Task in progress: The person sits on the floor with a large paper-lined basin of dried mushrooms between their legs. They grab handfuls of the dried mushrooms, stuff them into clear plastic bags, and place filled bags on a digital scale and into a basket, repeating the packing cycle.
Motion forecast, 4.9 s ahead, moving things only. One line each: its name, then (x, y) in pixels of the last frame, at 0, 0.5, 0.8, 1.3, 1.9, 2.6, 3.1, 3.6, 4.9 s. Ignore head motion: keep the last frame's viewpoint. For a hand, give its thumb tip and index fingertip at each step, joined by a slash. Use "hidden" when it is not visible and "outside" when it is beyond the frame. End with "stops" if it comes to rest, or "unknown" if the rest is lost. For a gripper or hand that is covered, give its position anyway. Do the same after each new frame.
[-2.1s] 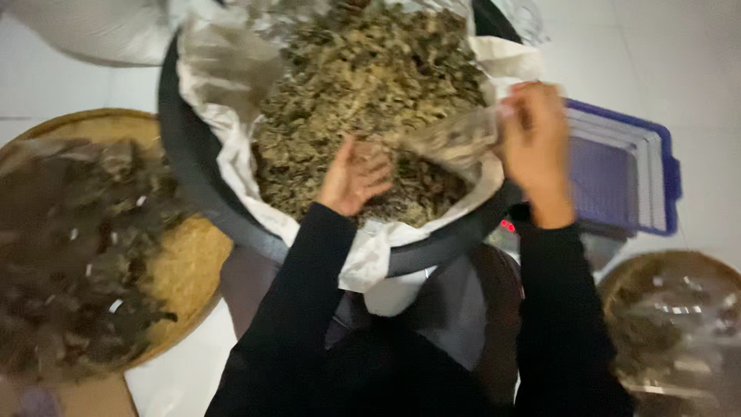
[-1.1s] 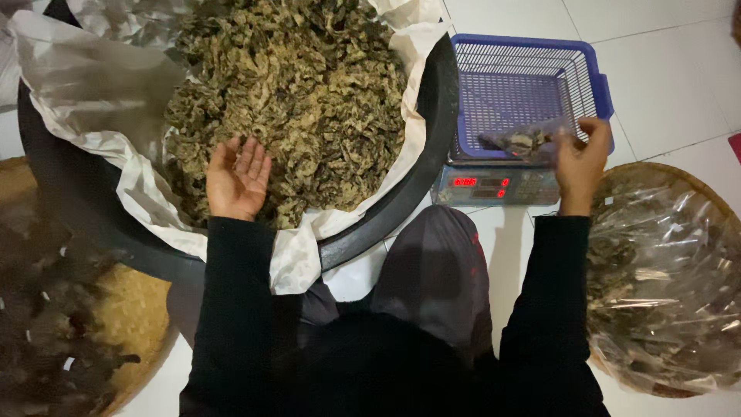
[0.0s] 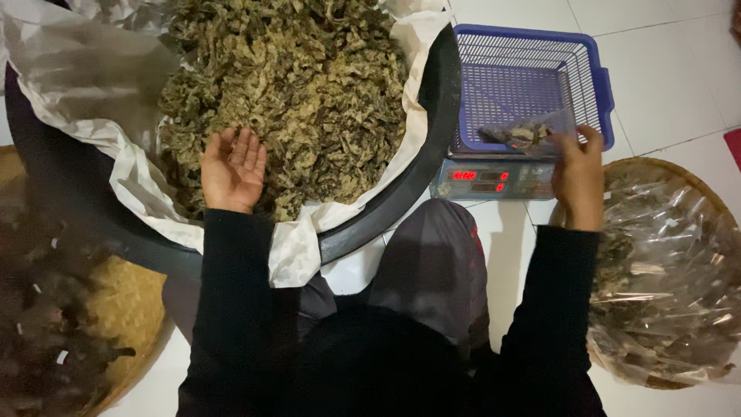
clear plastic bag filled with dried mushrooms: (528, 134) (559, 101) (643, 204) (637, 318) (606, 225) hidden hidden hidden hidden
left hand: (214, 137)/(231, 136) (208, 132)/(223, 135) (193, 124)/(213, 126) (181, 121)/(200, 119) (157, 127)/(180, 125) (88, 183)/(101, 165) (225, 406)/(202, 401) (237, 398)/(211, 389) (201, 402)/outside
right hand: (565, 155)/(559, 142) (614, 107)/(611, 106) (715, 211)/(710, 205) (702, 340)/(698, 341) (616, 226)/(618, 224) (616, 171)/(637, 156) (287, 199)/(267, 177) (311, 126)/(316, 114) (284, 159)/(288, 141)

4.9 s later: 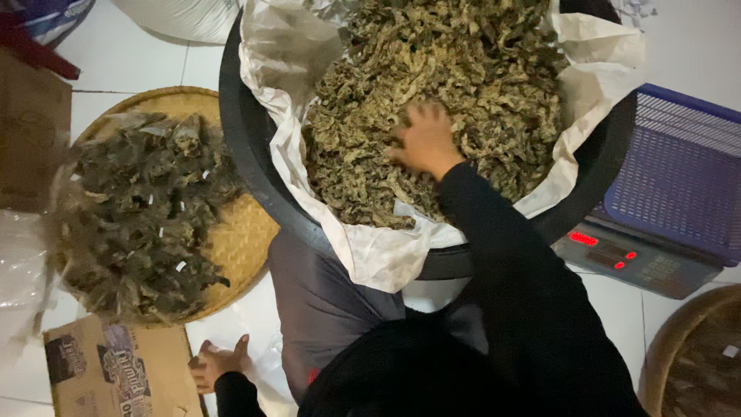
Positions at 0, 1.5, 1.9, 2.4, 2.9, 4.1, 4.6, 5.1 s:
empty clear plastic bag: hidden (118, 202) (425, 125) (408, 155) (404, 111) (348, 79) (366, 100) (442, 100)
left hand: (251, 336)/(204, 341) (151, 244)/(133, 237) (412, 123)/(406, 110) (392, 127)/(396, 114) (372, 116)/(357, 123) (381, 107)/(376, 106) (409, 127)/(406, 119) (452, 160)/(443, 156)
right hand: (394, 158)/(402, 142) (431, 126)/(431, 116) (489, 54)/(478, 38) (443, 71)/(463, 36) (476, 61)/(503, 31) (402, 138)/(393, 130) (416, 112)/(406, 92) (443, 85)/(439, 55)

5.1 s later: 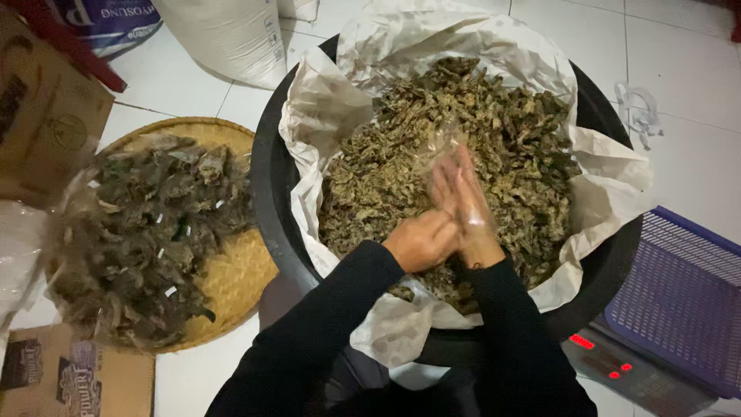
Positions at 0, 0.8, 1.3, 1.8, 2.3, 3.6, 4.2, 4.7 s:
empty clear plastic bag: (456, 183) (426, 220) (429, 223) (416, 217) (398, 207) (330, 152) stops
left hand: (457, 239)/(449, 234) (388, 155)/(404, 159) (409, 169)/(407, 159) (390, 165)/(386, 167) (386, 155)/(380, 164) (277, 124)/(320, 118) (274, 119)/(315, 115) (279, 115)/(316, 112)
right hand: (460, 171)/(460, 141) (398, 206)/(394, 176) (402, 208)/(402, 178) (393, 219)/(383, 190) (380, 213)/(379, 176) (431, 125)/(429, 114) (432, 171)/(426, 151) (481, 191)/(492, 184)

